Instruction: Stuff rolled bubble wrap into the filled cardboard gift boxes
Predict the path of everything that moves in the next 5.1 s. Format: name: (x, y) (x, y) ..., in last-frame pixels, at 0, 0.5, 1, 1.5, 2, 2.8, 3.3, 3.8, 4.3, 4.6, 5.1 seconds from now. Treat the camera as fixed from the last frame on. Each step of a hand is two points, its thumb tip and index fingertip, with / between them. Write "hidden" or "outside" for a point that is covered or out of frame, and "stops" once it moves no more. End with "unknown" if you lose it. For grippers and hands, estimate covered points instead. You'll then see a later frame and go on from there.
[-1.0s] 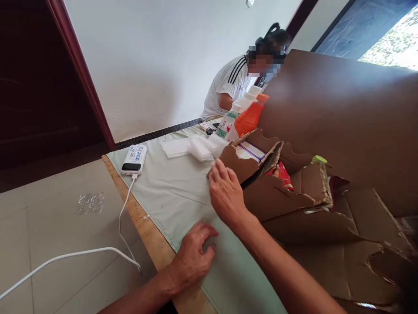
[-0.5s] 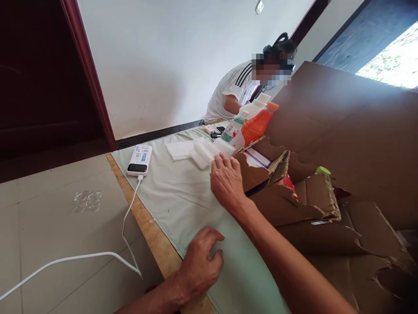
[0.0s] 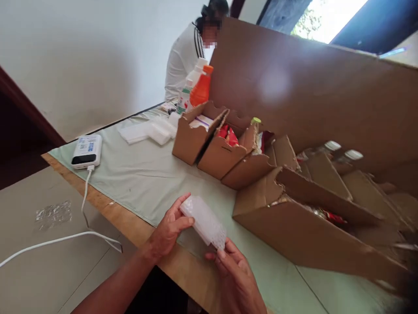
bubble wrap strip: (204, 221) (263, 282) (308, 299) (265, 277) (259, 271) (259, 277) (227, 260) (234, 243) (221, 229) (223, 238) (220, 234)
left hand: (194, 215)/(190, 194) (242, 268)/(230, 225) (235, 255)/(217, 222) (219, 233)/(220, 215) (230, 239)/(221, 233) (201, 246)/(199, 251) (214, 198)/(218, 188) (202, 270)/(216, 254) (202, 243)/(208, 222) (200, 254)/(209, 241) (202, 253)/(210, 240)
right hand: (220, 244)/(209, 231) (270, 294)/(265, 272) outside/(327, 301) outside/(337, 311) (241, 276)/(237, 255) (294, 295)/(290, 288) outside/(214, 294) (242, 293)/(231, 259) (225, 264)/(212, 251) (227, 261)/(217, 251) (224, 257)/(213, 248)

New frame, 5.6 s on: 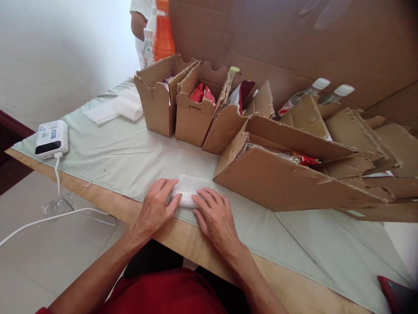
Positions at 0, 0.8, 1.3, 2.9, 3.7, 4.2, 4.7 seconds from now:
bubble wrap strip: (189, 192) (192, 213) (216, 221) (294, 195) (312, 197) hidden hidden
cardboard box with orange pastry packet: (287, 170) (287, 170) (287, 170) (299, 179) (292, 185) outside outside
left hand: (177, 193)/(179, 182) (191, 210)/(178, 184) (206, 229)/(202, 197) (259, 184)/(278, 186) (241, 187)/(236, 170) (297, 163)/(282, 117) (295, 199)/(270, 136)
right hand: (199, 205)/(192, 197) (205, 226)/(200, 219) (229, 226)/(227, 221) (306, 182)/(318, 190) (332, 226)/(321, 222) outside outside

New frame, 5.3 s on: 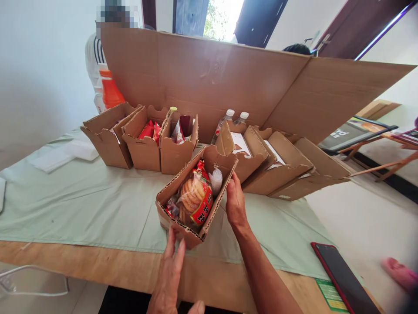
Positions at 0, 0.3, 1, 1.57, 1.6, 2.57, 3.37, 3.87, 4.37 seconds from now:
bubble wrap strip: (216, 180) (211, 170) (211, 137) stops
cardboard box with orange pastry packet: (197, 197) (198, 192) (205, 151) (214, 135) stops
cardboard box with maroon and white pouch: (178, 144) (178, 144) (178, 144) (178, 144) (178, 144) (211, 211) (222, 186) (244, 186) (234, 177)
left hand: (194, 286)/(181, 238) (209, 269)/(189, 226) (221, 199)/(216, 177) (163, 225)/(170, 218) (162, 225)/(169, 219) (153, 225)/(146, 202) (182, 210)/(180, 187) (178, 236)/(173, 203) (109, 218)/(118, 205)
right hand: (231, 181)/(227, 168) (227, 183)/(222, 168) (233, 185)/(220, 183) (192, 166)/(192, 150) (188, 162)/(188, 144) (274, 239)/(274, 211) (233, 210)/(234, 207) (232, 217)/(235, 215) unknown

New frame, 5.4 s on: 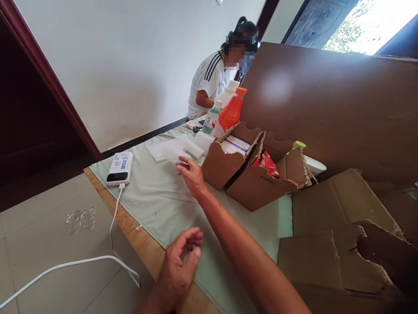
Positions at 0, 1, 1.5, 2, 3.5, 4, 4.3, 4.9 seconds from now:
bubble wrap strip: (175, 154) outside outside outside outside outside outside (256, 298)
left hand: (198, 247)/(200, 233) outside/(228, 280) (230, 288)/(228, 263) outside (220, 275)/(220, 246) outside outside (235, 304)/(241, 271)
right hand: (177, 166)/(177, 158) outside outside outside outside outside outside outside

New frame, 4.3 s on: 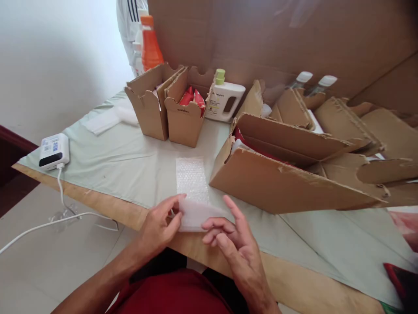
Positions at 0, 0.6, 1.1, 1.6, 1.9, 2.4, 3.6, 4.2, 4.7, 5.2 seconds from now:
bubble wrap strip: (195, 199) (189, 193) (188, 198) (189, 202) (190, 199) (188, 212) (354, 138) (279, 149) (272, 155) (278, 156)
cardboard box with maroon and white pouch: (286, 169) (286, 169) (286, 169) (286, 169) (286, 169) (286, 169) (283, 178) (283, 175) (283, 173) (280, 174)
left hand: (177, 215)/(186, 199) (174, 202)/(176, 182) (176, 209)/(181, 198) (174, 211)/(180, 201) (175, 199)/(176, 189) (186, 213)/(175, 187) (251, 168)/(271, 165) stops
right hand: (220, 233)/(222, 200) (206, 221)/(195, 215) (209, 216)/(202, 207) (204, 215)/(197, 208) (197, 213)/(192, 204) (201, 221)/(198, 209) (361, 144)/(360, 138) (292, 149)/(289, 155) (298, 155)/(299, 161) (312, 160)/(295, 163)

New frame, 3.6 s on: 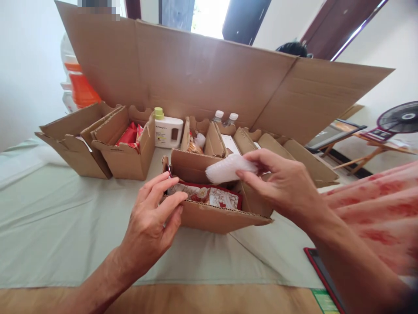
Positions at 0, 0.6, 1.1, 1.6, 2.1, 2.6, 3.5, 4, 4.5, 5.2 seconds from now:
bubble wrap strip: (230, 169) (201, 176) (202, 180) (204, 181) (206, 182) (148, 175) (184, 194) (173, 203) (183, 191) (177, 172)
cardboard box with maroon and white pouch: (216, 197) (215, 194) (214, 193) (212, 195) (209, 197) (142, 196) (183, 218) (169, 226) (176, 204) (165, 173)
left hand: (175, 203)/(187, 198) (175, 204)/(187, 198) (175, 203)/(186, 198) (175, 202)/(186, 197) (168, 215)/(155, 184) (102, 240)/(94, 199) (126, 228)/(133, 198) (134, 253)/(120, 220) (165, 260)/(143, 207) (148, 215)/(144, 181)
right hand: (241, 170)/(240, 165) (212, 173)/(213, 178) (220, 176)/(223, 179) (228, 180)/(220, 183) (247, 227)/(248, 211) (204, 235)/(202, 219) (212, 291)/(217, 259) (199, 253)/(197, 233) (190, 244)/(192, 237) (183, 210)/(181, 204)

